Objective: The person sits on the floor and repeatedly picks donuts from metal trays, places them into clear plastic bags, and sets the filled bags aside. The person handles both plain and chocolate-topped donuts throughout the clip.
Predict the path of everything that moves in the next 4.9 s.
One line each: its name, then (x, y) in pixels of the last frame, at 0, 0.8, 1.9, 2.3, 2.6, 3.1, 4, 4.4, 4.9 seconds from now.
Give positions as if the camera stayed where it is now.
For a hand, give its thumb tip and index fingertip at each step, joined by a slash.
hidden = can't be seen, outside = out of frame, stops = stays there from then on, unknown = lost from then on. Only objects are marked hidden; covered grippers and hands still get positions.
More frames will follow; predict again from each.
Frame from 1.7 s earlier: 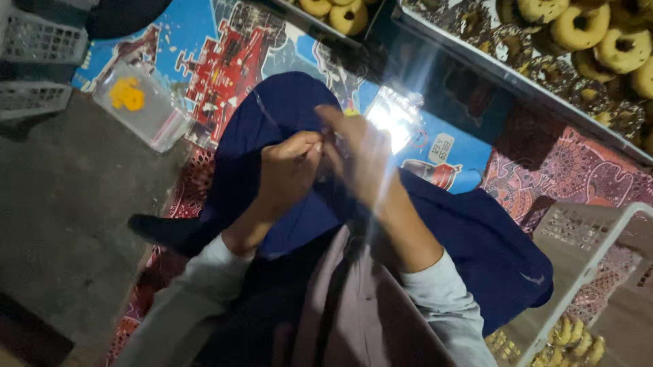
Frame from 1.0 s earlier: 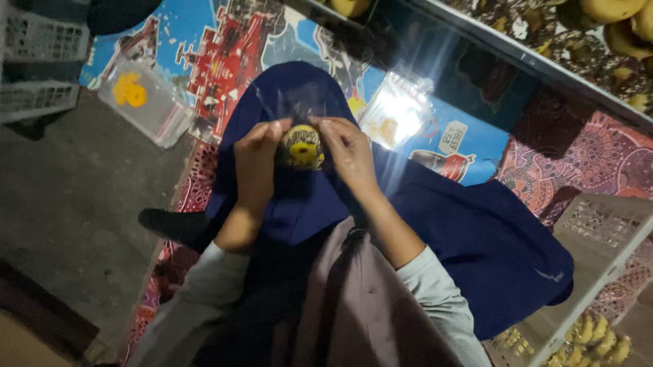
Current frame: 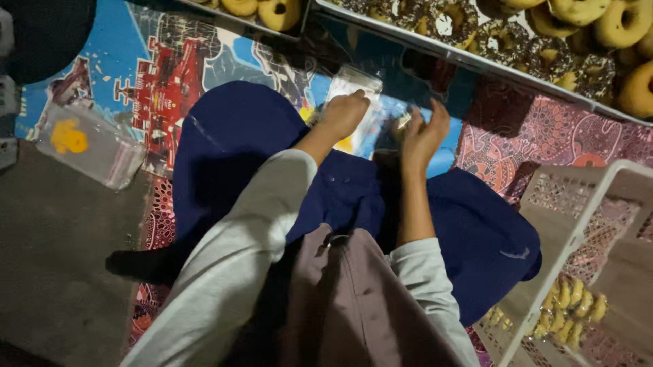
bagged chocolate donut: (404, 124) hidden hidden (414, 140) stops
chocolate sprinkle donut: hidden hidden (394, 146) (367, 158) (552, 74) (557, 69) stops
clear bag with yellow logo: (352, 112) (413, 97) (401, 81) (386, 76) (381, 70) (368, 124) (352, 152) (355, 152) (331, 147)
left hand: (356, 111)/(361, 107) (402, 117)/(386, 68) (366, 65)/(362, 51) (363, 88)/(361, 81) (350, 85)/(353, 72) (328, 114)/(340, 108) (337, 131)/(324, 117) (361, 118)/(361, 113) (342, 115)/(340, 114)
right hand: (416, 114)/(432, 105) (398, 138)/(407, 114) (403, 155)/(418, 134) (358, 192)/(389, 145) (521, 84)/(583, 65) (394, 107)/(397, 105) (358, 151)/(371, 123) (364, 143)/(380, 118) (361, 120)/(376, 89)

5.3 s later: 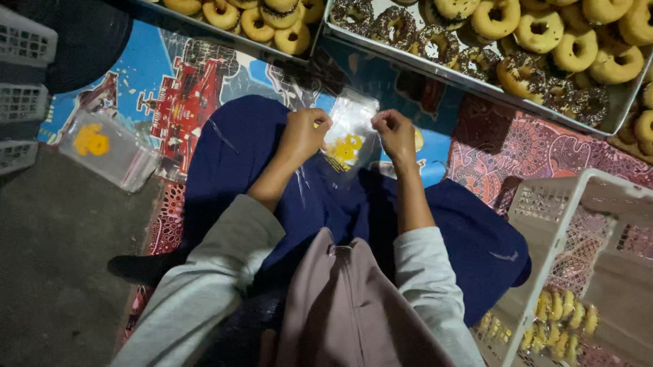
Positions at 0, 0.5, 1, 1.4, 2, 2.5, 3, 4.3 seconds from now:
chocolate sprinkle donut: (523, 77) (523, 77) (523, 77) (523, 77) (523, 77) (527, 79) (394, 100) hidden
clear bag with yellow logo: (342, 151) hidden hidden hidden (319, 124) stops
clear bag with yellow logo: (349, 138) (350, 137) (348, 129) (356, 135) (415, 91) (387, 77) (377, 80) (269, 173)
left hand: (332, 124)/(332, 124) (345, 127)/(346, 127) (350, 128)/(349, 124) (357, 130)/(353, 127) (401, 133)/(401, 111) (360, 45)/(380, 57) (340, 53)/(365, 27) (255, 160)/(263, 153)
right hand: (374, 122)/(374, 123) (360, 127)/(359, 121) (366, 145)/(370, 102) (372, 128)/(368, 125) (400, 127)/(418, 99) (503, 79)/(547, 75) (382, 128)/(413, 97) (268, 167)/(255, 141)

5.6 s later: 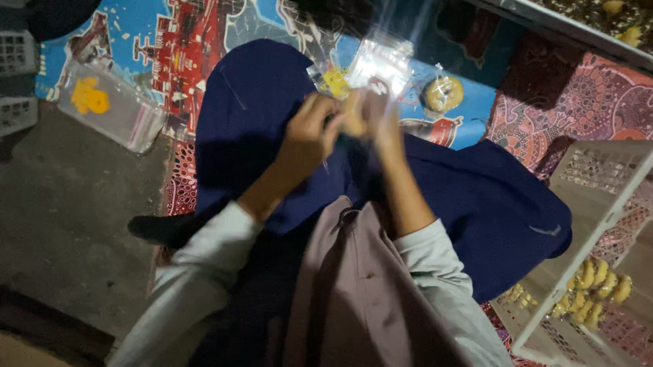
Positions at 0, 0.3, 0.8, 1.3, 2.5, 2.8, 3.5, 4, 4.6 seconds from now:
chocolate sprinkle donut: (354, 112) (451, 93) (354, 173) stops
clear bag with yellow logo: (331, 82) (331, 82) (357, 86) (374, 52) outside (417, 63) (296, 125) (292, 133) (277, 138)
clear bag with yellow logo: (354, 112) (452, 92) (354, 173) stops
chocolate sprinkle donut: hidden hidden hidden hidden outside (367, 123) (215, 184) (239, 171) (255, 162)
left hand: (338, 119)/(331, 111) (355, 125)/(353, 125) (344, 78)/(342, 72) (350, 61)/(349, 48) outside (388, 28)/(416, 24) (278, 100)/(290, 97) (274, 118)/(277, 109) (229, 119)/(254, 116)
right hand: (371, 87)/(380, 75) (460, 78)/(485, 67) (371, 90)/(372, 82) (404, 59)/(409, 48) outside (426, 109)/(457, 71) (331, 106)/(324, 98) (293, 110)/(275, 77) (294, 121)/(280, 117)

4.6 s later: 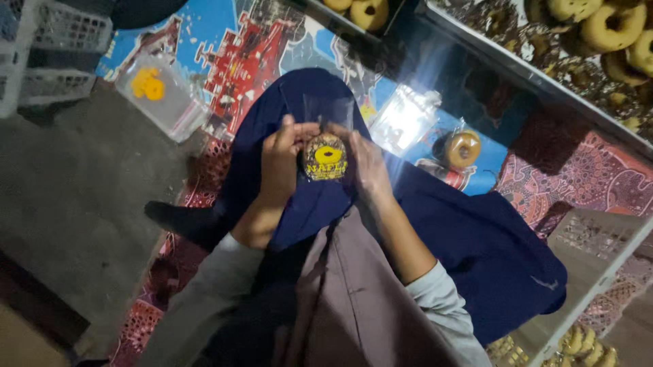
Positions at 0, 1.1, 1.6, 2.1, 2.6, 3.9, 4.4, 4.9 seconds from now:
bagged chocolate donut: (449, 150) (482, 178) (488, 159) outside hidden hidden hidden hidden
chocolate sprinkle donut: (461, 149) (499, 173) (520, 159) outside hidden hidden hidden hidden
clear bag with yellow logo: (326, 148) (481, 170) (487, 151) outside hidden hidden hidden hidden
clear bag with yellow logo: (461, 149) (499, 173) (520, 159) outside hidden hidden hidden hidden
chocolate sprinkle donut: (325, 157) (482, 168) (486, 151) outside hidden (606, 318) stops
chocolate sprinkle donut: hidden hidden hidden hidden hidden hidden outside (463, 27)
clear bag with yellow logo: hidden hidden hidden hidden (407, 133) (461, 67) outside (416, 9)
left hand: (291, 121)/(312, 123) (484, 162)/(478, 152) (493, 134)/(480, 138) (491, 150)/(489, 150) (403, 116)/(417, 113) (439, 95)/(427, 52) outside outside
right hand: (346, 135)/(332, 130) (494, 167)/(496, 162) (493, 149)/(484, 144) (640, 326)/(649, 322) (623, 321)/(652, 316) (435, 119)/(447, 95) outside (437, 79)/(465, 44)

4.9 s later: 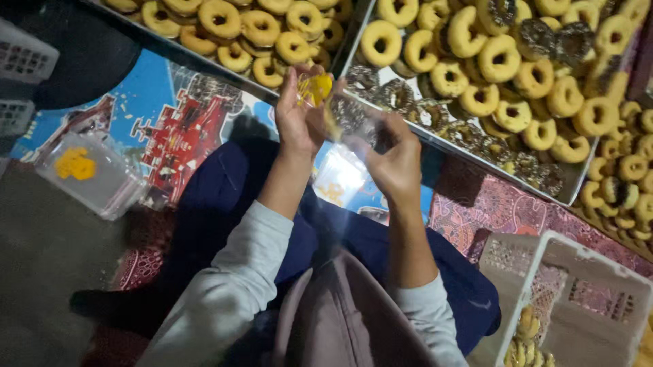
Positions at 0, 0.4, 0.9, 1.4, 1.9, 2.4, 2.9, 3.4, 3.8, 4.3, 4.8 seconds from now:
chocolate sprinkle donut: (352, 120) (378, 132) (289, 200) (288, 219) (276, 220) (271, 194) (271, 199) (381, 189) (391, 197) stops
clear bag with yellow logo: (324, 100) (356, 111) (291, 194) (287, 214) (275, 215) (271, 193) (271, 198) (381, 189) (391, 197) stops
clear bag with yellow logo: hidden hidden hidden hidden hidden hidden hidden (354, 174) (362, 174) (369, 135) (303, 90)
left hand: (285, 75)/(303, 69) (370, 134)/(365, 110) (276, 193)/(286, 188) (274, 205)/(278, 201) (235, 200)/(257, 195) (247, 191)/(256, 195) (252, 200)/(251, 216) (350, 174)/(358, 164) (361, 167)/(364, 158) (364, 162)/(362, 144) (267, 72)/(278, 72)
right hand: (350, 150)/(366, 122) (370, 145)/(393, 122) (313, 199)/(313, 194) (290, 199)/(281, 176) (288, 210)/(277, 199) (307, 194)/(303, 190) (303, 210)/(304, 212) (398, 185)/(401, 178) (370, 164)/(373, 161) (363, 164)/(369, 138) (373, 52)/(412, 18)

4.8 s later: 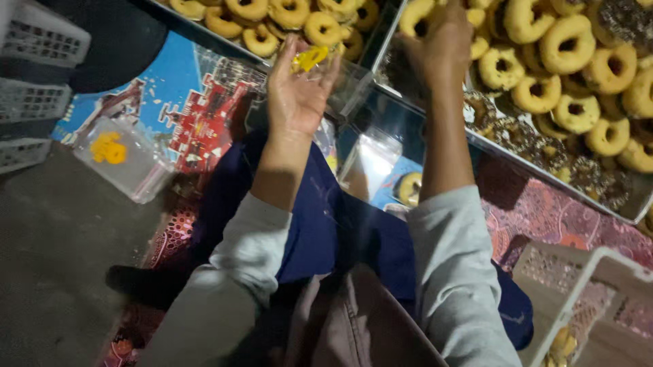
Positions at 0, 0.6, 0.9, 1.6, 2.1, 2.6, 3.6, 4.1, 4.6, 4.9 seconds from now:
chocolate sprinkle donut: hidden (359, 112) (327, 140) (291, 220) (284, 208) (297, 185) (389, 184) (450, 183) stops
clear bag with yellow logo: (324, 69) (356, 100) (328, 136) (290, 214) (284, 203) (297, 185) (389, 184) (450, 183) stops
clear bag with yellow logo: hidden hidden hidden hidden hidden hidden (394, 167) (446, 83) (404, 26) (416, 38)
chocolate sprinkle donut: hidden hidden hidden hidden hidden hidden hidden hidden (569, 42) (440, 72)
left hand: (286, 47)/(298, 48) (325, 77)/(348, 56) (349, 201)/(341, 157) (284, 187)/(289, 182) (260, 170)/(274, 163) (275, 182)/(272, 193) (400, 141)/(401, 109) (441, 80)/(432, 52) (368, 12)/(398, 4) (388, 36)/(430, 26)
right hand: (405, 28)/outside (346, 124)/(379, 86) (341, 157)/(349, 119) (299, 186)/(295, 170) (306, 188)/(298, 176) (320, 185)/(321, 190) (414, 159)/(419, 150) (449, 124)/(452, 111) (528, 62)/(557, 35) (429, 100)/(469, 68)

